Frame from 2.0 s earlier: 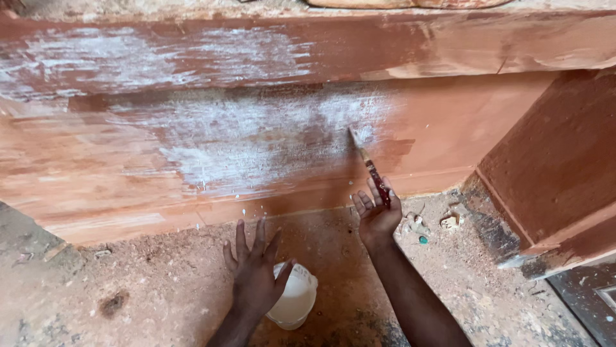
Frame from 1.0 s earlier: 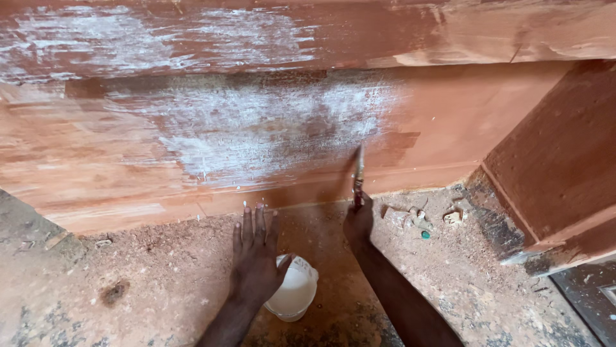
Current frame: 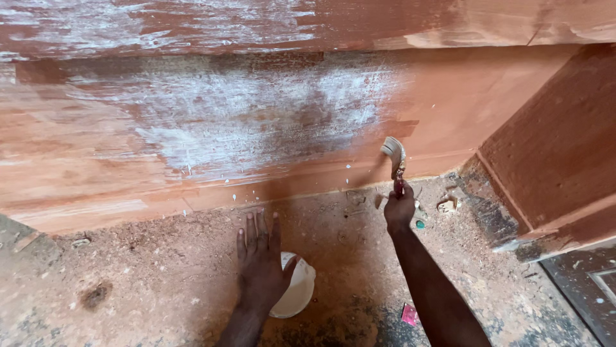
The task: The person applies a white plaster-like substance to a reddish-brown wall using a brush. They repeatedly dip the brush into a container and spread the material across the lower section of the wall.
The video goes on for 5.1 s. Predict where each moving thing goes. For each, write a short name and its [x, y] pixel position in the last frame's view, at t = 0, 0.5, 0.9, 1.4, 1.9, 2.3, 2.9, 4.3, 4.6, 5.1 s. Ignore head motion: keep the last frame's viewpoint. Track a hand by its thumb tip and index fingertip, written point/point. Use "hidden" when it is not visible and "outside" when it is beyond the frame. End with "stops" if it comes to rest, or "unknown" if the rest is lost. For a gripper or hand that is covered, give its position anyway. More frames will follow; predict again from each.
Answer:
paintbrush with dark red handle and white-coated bristles: [399, 166] [280, 191] [333, 176] [338, 177] [302, 181] [382, 180] [278, 180] [361, 155] [372, 154] [253, 159]
left hand: [298, 257]/[274, 212] [296, 256]/[270, 212] [293, 257]/[265, 215] [288, 250]/[262, 208] [276, 252]/[249, 209] [275, 254]/[248, 213] [276, 245]/[263, 218] [272, 192]/[253, 153] [257, 194]/[238, 149] [253, 197]/[236, 146]
right hand: [408, 174]/[404, 170] [287, 203]/[285, 193] [348, 177]/[341, 172] [344, 176]/[339, 169] [306, 194]/[305, 177] [374, 189]/[385, 180] [284, 189]/[281, 179] [372, 149]/[366, 141] [366, 164]/[366, 151] [259, 170]/[250, 161]

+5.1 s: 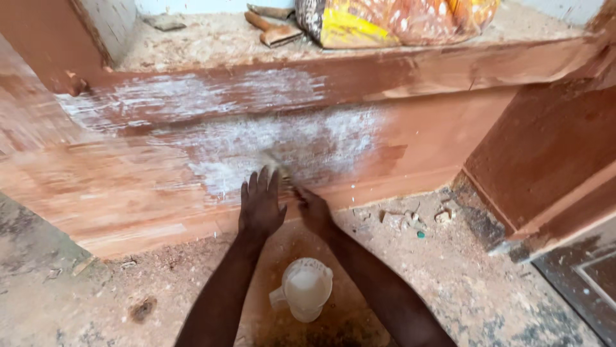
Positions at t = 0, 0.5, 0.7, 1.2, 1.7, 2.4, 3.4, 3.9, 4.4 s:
paintbrush with dark red handle and white-coated bristles: [287, 178] [420, 157] [382, 192] [327, 266] [315, 276] [324, 264] [332, 247] [340, 257] [376, 210]
left hand: [286, 206]/[274, 170] [314, 208]/[296, 175] [327, 209]/[308, 175] [295, 247]/[270, 218] [298, 234]/[277, 203] [302, 238]/[286, 204] [298, 239]/[282, 205] [301, 235]/[287, 200] [300, 226]/[292, 192]
right hand: [291, 186]/[284, 180] [426, 164]/[422, 156] [398, 211]/[392, 194] [346, 265]/[337, 262] [321, 279]/[321, 273] [346, 263]/[339, 261] [354, 249]/[346, 244] [368, 269]/[354, 256] [386, 230]/[386, 222]

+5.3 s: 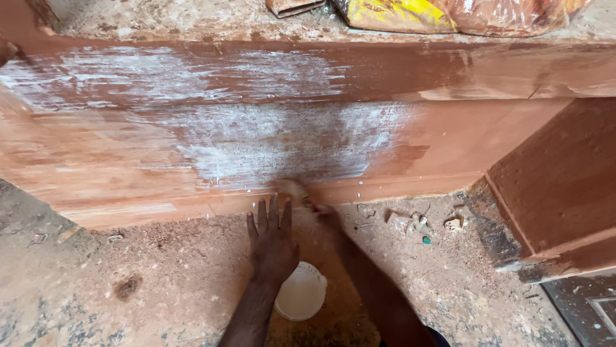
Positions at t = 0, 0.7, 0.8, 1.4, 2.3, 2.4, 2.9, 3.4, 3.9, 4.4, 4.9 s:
paintbrush with dark red handle and white-coated bristles: [305, 199] [353, 195] [311, 199] [418, 188] [364, 177] [406, 174] [343, 180] [342, 170] [404, 157] [324, 162] [435, 150]
left hand: [295, 242]/[285, 201] [305, 240]/[288, 197] [305, 243]/[290, 201] [305, 242]/[288, 199] [293, 244]/[282, 200] [293, 244]/[281, 201] [296, 238]/[284, 196] [290, 241]/[274, 197] [293, 237]/[282, 194] [294, 230]/[278, 189] [289, 231]/[276, 190]
right hand: [312, 194]/[303, 191] [370, 195]/[352, 187] [322, 197]/[309, 192] [428, 187]/[422, 182] [386, 172]/[370, 168] [426, 174]/[413, 167] [358, 179]/[346, 175] [362, 167]/[350, 165] [416, 166]/[402, 161] [345, 168]/[335, 166] [439, 168]/[435, 164]

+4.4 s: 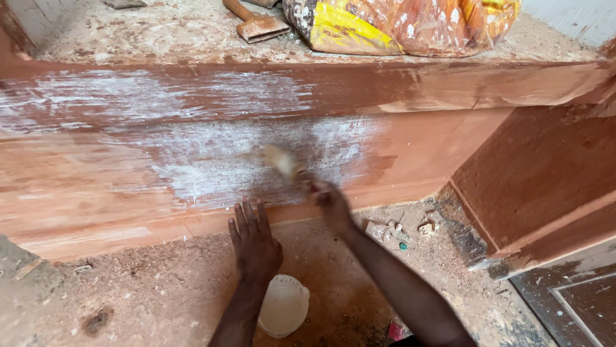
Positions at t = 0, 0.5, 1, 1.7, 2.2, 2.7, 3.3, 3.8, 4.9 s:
paintbrush with dark red handle and white-coated bristles: [298, 173] [399, 157] [286, 192] [299, 305] [290, 310] [290, 307] [296, 306] [303, 299] [317, 289]
left hand: [273, 241]/[255, 201] [268, 242]/[253, 202] [269, 240]/[254, 201] [260, 248]/[246, 208] [264, 255]/[254, 215] [267, 255]/[261, 215] [263, 253]/[258, 216] [271, 252]/[267, 214] [273, 251]/[268, 215]
right hand: [319, 178]/[309, 176] [404, 173]/[400, 170] [304, 221]/[302, 209] [322, 315]/[314, 305] [301, 317]/[298, 311] [298, 315]/[299, 310] [316, 312]/[306, 306] [327, 302]/[315, 301] [343, 295]/[329, 292]

